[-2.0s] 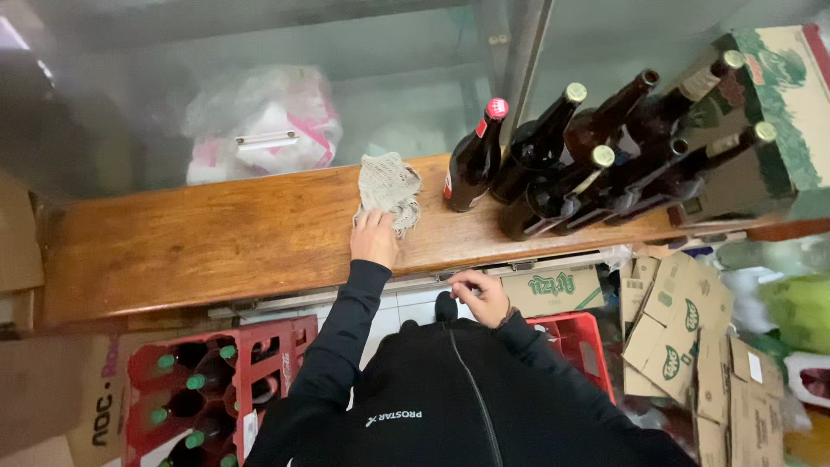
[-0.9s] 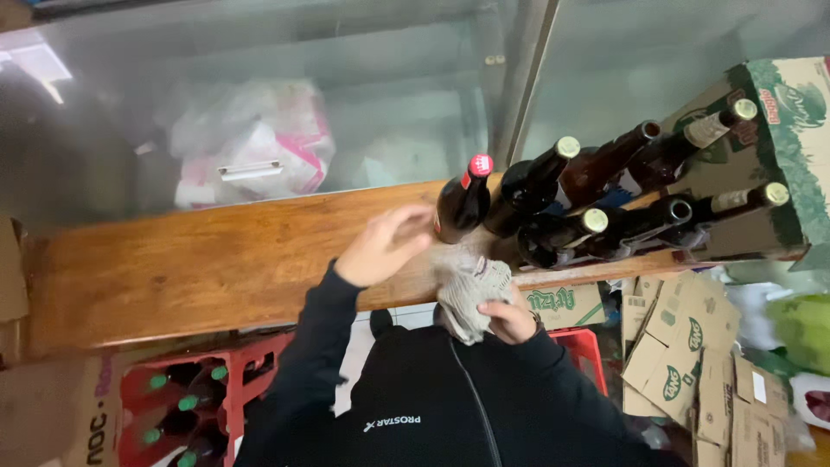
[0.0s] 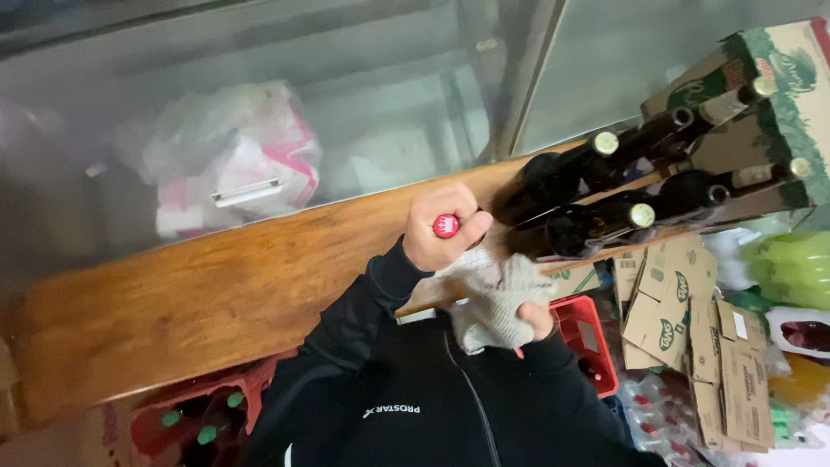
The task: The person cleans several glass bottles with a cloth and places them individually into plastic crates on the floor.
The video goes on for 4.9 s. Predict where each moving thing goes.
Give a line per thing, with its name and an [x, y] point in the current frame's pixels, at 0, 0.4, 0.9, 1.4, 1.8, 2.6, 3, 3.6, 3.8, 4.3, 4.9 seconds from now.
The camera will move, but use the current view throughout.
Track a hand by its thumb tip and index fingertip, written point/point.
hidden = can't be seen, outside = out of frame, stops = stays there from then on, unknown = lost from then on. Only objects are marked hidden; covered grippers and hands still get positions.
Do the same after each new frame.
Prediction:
grey knitted cloth: [498, 305] [470, 250] [362, 237] [374, 231] [419, 269] [380, 223] [410, 288] [360, 238] [385, 227] [408, 296] [364, 234]
brown bottle with red cap and red-white label: [454, 228] [400, 253] [347, 273] [351, 271] [353, 265] [364, 264] [364, 267] [361, 277] [366, 269] [365, 271] [360, 278]
left hand: [492, 215]/[461, 237] [402, 242]/[385, 259] [352, 261]/[341, 281] [323, 270]/[324, 285] [290, 272]/[302, 272] [290, 275]/[325, 247] [281, 261]/[313, 275] [330, 283]/[343, 270] [282, 270]/[325, 268] [282, 268]/[310, 283] [331, 290]/[340, 280]
right hand: [508, 303]/[494, 274] [472, 251]/[473, 218] [359, 286]/[354, 242] [390, 234]/[367, 220] [424, 215]/[423, 204] [402, 272]/[389, 220] [414, 269]/[394, 226] [376, 313]/[364, 244] [403, 285]/[394, 232] [414, 269]/[398, 232] [382, 305]/[365, 244]

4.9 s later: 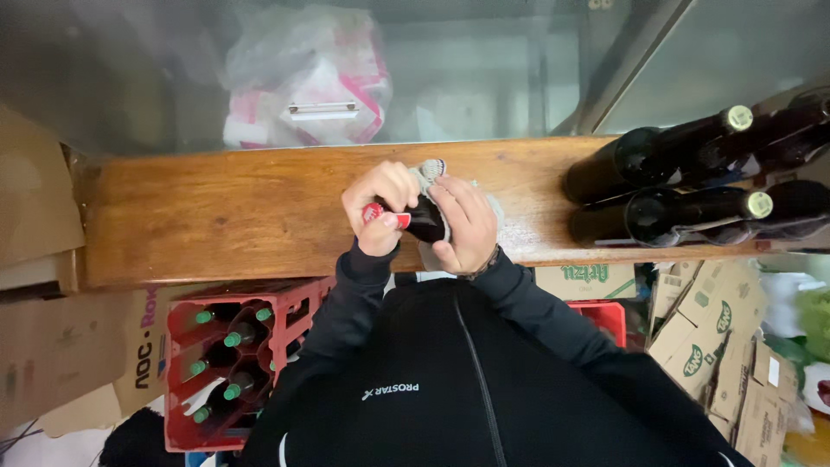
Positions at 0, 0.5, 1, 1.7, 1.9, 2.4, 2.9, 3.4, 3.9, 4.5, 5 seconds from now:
grey knitted cloth: [433, 176] [468, 192] [447, 261] [496, 260] [490, 262] [478, 262] [498, 272] [499, 273] [492, 228] [468, 163] [472, 175]
brown bottle with red cap and red-white label: [420, 219] [415, 207] [427, 219] [444, 235] [448, 233] [456, 249] [457, 258] [451, 264] [417, 272] [367, 285] [437, 338]
left hand: [397, 220]/[404, 215] [311, 183]/[348, 179] [386, 188]/[381, 211] [389, 221]/[386, 243] [410, 237]/[401, 253] [439, 261]/[421, 279] [417, 280]/[406, 289] [404, 274]/[401, 287] [357, 282]/[360, 297] [320, 299]/[320, 308] [431, 361]/[408, 366]
right hand: [436, 250]/[430, 188] [469, 228]/[473, 185] [454, 232]/[439, 188] [487, 184]/[456, 200] [493, 184]/[448, 200] [499, 204]/[494, 200] [505, 208]/[464, 217] [514, 211]/[491, 215] [510, 167]/[495, 164] [445, 211]/[444, 183] [420, 374]/[435, 284]

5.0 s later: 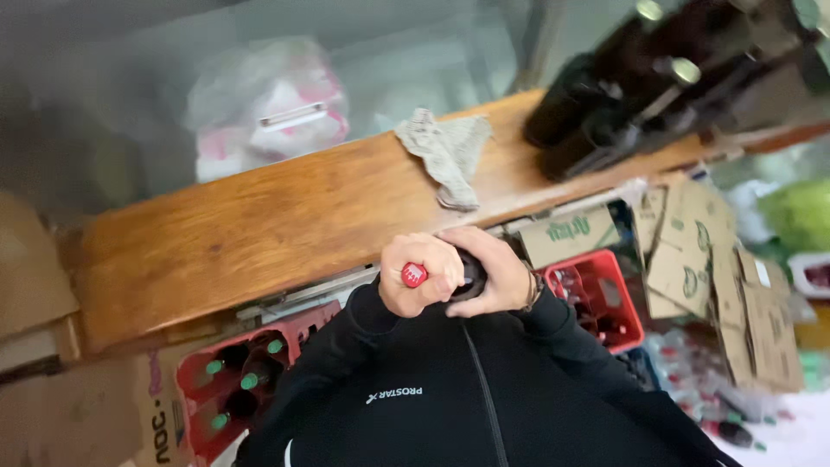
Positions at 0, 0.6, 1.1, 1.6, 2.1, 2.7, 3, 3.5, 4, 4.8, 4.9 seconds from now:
brown bottle with red cap and red-white label: [456, 274] [671, 415] outside [709, 447] [744, 385] [661, 326] [641, 317] [622, 309] [609, 304] [590, 304] [589, 304]
left hand: [459, 278]/[439, 295] [728, 449]/[684, 433] outside/[748, 449] [641, 440]/[693, 414] [671, 375]/[709, 348] [542, 321]/[539, 303] [540, 315]/[539, 298] [535, 311]/[543, 294] stops
right hand: [449, 323]/[440, 236] [613, 379]/[621, 381] [690, 458]/outside [711, 450]/[763, 446] [715, 390]/[746, 389] [650, 329]/[667, 330] [629, 318]/[644, 317] [611, 309]/[626, 308] [600, 304]/[613, 304] [583, 302]/[594, 301] [583, 302]/[593, 300]

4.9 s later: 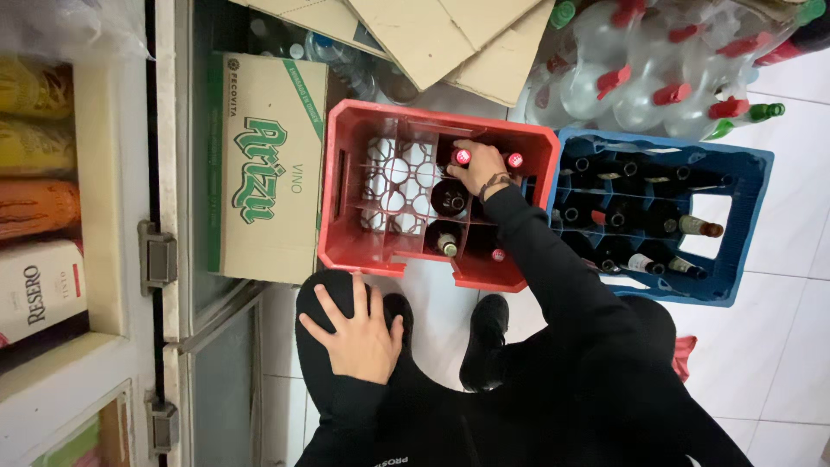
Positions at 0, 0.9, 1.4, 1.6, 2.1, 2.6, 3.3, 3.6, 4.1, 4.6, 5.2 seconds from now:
left hand: [397, 315]/[370, 288] [385, 324]/[364, 301] [375, 368]/[367, 356] [386, 447]/[376, 436] outside outside outside outside unknown
right hand: [448, 167]/[455, 141] [466, 182]/[478, 155] [532, 306]/[539, 292] [540, 395]/[547, 380] outside [551, 456]/[547, 421] outside outside outside outside outside

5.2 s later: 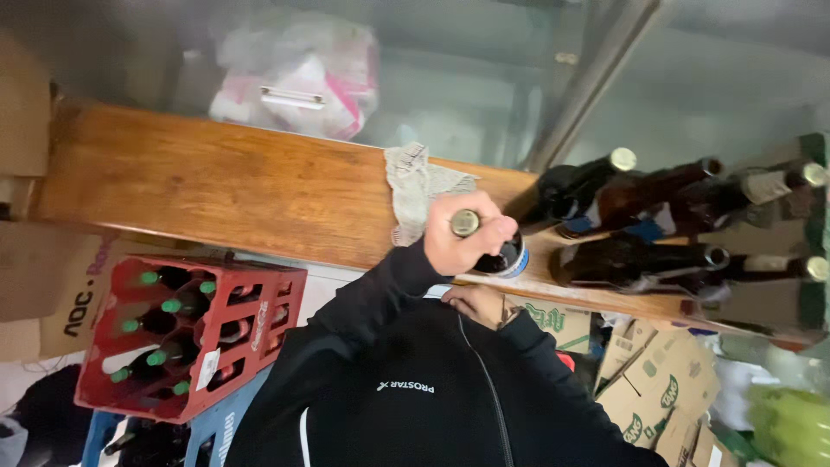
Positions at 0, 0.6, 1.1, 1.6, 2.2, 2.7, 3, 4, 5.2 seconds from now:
grey knitted cloth: [415, 185] [415, 185] [434, 186] [393, 216] [350, 170] [397, 214] [344, 194] [364, 209] [367, 194]
brown bottle with gold cap and blue-white label: [493, 246] [363, 211] [365, 214] [371, 215] [362, 211] [367, 220] [363, 207] [365, 215] [370, 209]
left hand: [518, 217]/[494, 243] [280, 168]/[286, 202] [277, 169]/[287, 196] [300, 178]/[309, 204] [323, 186]/[320, 198] [297, 174]/[300, 182] [308, 176]/[320, 176] [262, 176]/[303, 187] [295, 175]/[316, 169]
right hand: [449, 301]/[442, 300] [419, 225]/[431, 228] [433, 199]/[441, 196] [402, 222]/[405, 201] [344, 219]/[347, 178] [418, 213]/[406, 198] [360, 203]/[359, 171] [375, 208]/[370, 178] [383, 197]/[374, 181]

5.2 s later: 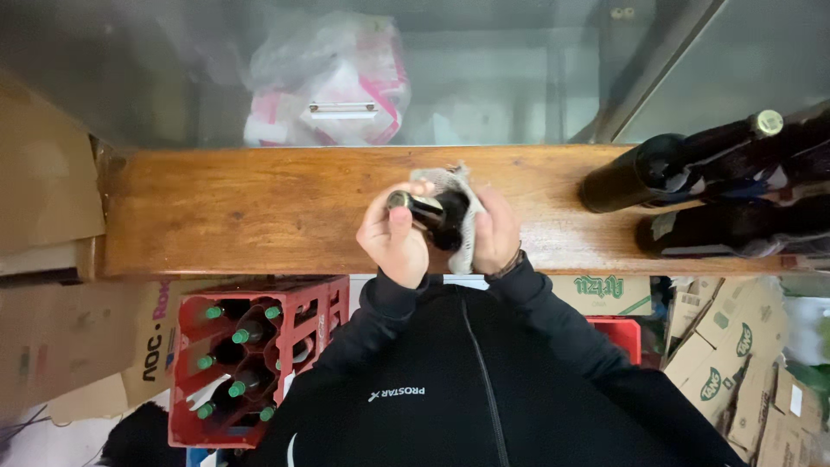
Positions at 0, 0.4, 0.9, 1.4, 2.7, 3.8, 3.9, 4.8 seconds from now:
grey knitted cloth: [464, 210] [438, 216] [489, 228] [487, 265] [520, 203] stops
brown bottle with gold cap and blue-white label: [440, 217] [416, 218] [450, 243] [442, 240] [446, 253] outside outside outside
left hand: [403, 207]/[414, 195] [400, 210]/[402, 212] [374, 231]/[384, 236] [400, 277]/[394, 267] [422, 270]/[415, 263] outside outside outside/[691, 454]
right hand: [481, 210]/[460, 192] [433, 241]/[438, 196] [481, 206]/[464, 212] [483, 215]/[470, 218] [428, 297]/[458, 211] outside outside outside

